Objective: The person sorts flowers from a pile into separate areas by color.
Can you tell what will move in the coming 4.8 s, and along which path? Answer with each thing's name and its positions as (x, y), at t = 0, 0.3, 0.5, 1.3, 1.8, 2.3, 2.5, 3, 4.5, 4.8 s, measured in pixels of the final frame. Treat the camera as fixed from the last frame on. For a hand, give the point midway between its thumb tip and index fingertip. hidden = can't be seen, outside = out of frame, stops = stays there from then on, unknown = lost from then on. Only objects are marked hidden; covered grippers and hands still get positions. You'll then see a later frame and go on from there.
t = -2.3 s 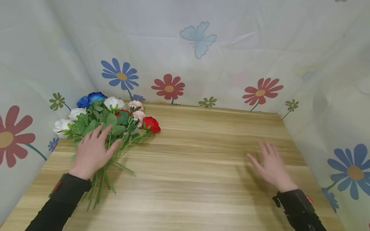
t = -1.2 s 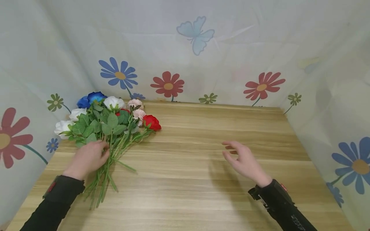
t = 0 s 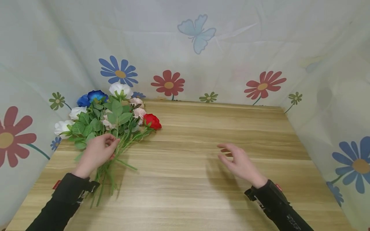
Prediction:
white rose with leafy stem: (118, 117) (134, 114) (146, 110) (181, 116) (186, 119) (193, 121) (199, 122) (219, 126) (268, 133) (268, 133)
left hand: (125, 141) (141, 137) (152, 134) (188, 136) (193, 136) (193, 135) (187, 135) (167, 132) unknown
right hand: (220, 149) (213, 152) (207, 154) (189, 159) (190, 161) (197, 162) (203, 163) (222, 164) (275, 163) (274, 162)

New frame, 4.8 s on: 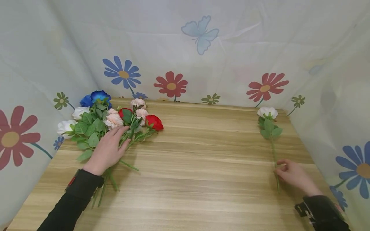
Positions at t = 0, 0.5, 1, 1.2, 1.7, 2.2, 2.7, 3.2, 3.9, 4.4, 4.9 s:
white rose with leafy stem: (87, 143) (87, 143) (87, 143) (87, 143) (87, 143) (87, 143) (87, 143) (84, 139) (112, 126) (141, 122) (155, 120)
left hand: (135, 133) (133, 133) (128, 137) (124, 142) (126, 151) (127, 158) (126, 160) (127, 155) (155, 144) (175, 146) (184, 148)
right hand: (276, 165) (277, 161) (252, 150) (237, 149) (216, 150) (216, 152) (215, 153) (214, 154) (202, 159) (190, 159) (191, 160)

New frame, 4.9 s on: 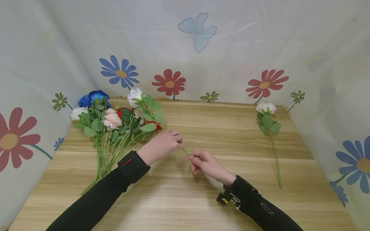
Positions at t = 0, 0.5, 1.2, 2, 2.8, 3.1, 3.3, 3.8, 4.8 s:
white rose with leafy stem: (153, 119) (159, 121) (185, 124) (233, 121) (264, 128) (264, 130) (262, 130) (262, 130) (266, 131)
left hand: (183, 147) (186, 143) (163, 139) (144, 138) (142, 140) stops
right hand: (190, 158) (196, 159) (216, 162) (254, 161) (282, 165) (285, 167) (284, 168) (277, 163) (278, 162)

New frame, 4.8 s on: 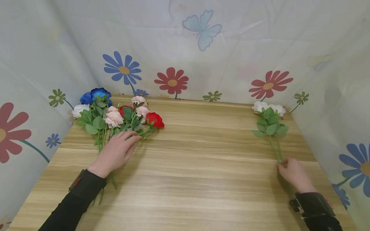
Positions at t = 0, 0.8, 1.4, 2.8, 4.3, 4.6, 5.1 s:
white rose with leafy stem: (92, 126) (92, 126) (92, 126) (92, 126) (89, 125) (91, 121) (100, 111)
left hand: (143, 140) (140, 141) (133, 139) (107, 154) (103, 148) (103, 145) (114, 138)
right hand: (281, 164) (288, 164) (268, 147) (209, 143) (209, 146) stops

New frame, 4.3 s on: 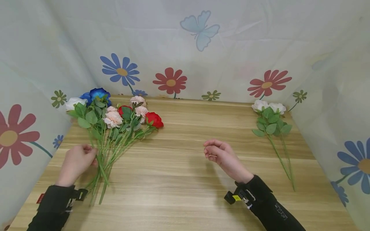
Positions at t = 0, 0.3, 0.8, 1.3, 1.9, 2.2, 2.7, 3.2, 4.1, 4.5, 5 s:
white rose with leafy stem: (88, 126) (90, 122) (98, 112) (112, 107) (131, 100) (143, 101) (166, 103) (182, 105) (192, 111) (199, 116) (212, 120)
left hand: (102, 148) (103, 145) (114, 138) (126, 134) (143, 129) (154, 128) (173, 130) (189, 133) (198, 137) (192, 136) (176, 135)
right hand: (207, 146) (207, 146) (207, 147) (208, 148) (206, 149) (205, 150) (203, 152) (196, 156) (197, 158) (204, 159) (217, 161)

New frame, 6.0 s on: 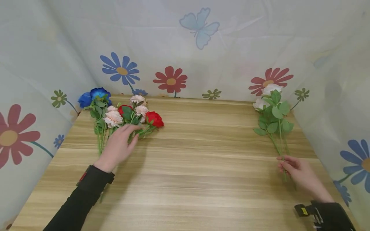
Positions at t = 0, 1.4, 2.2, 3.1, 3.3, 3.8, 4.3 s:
left hand: (144, 131) (140, 133) (140, 134) (145, 135) (144, 134) (138, 133) (132, 136)
right hand: (280, 158) (287, 164) (264, 146) (227, 136) (224, 134) (213, 131) (202, 125)

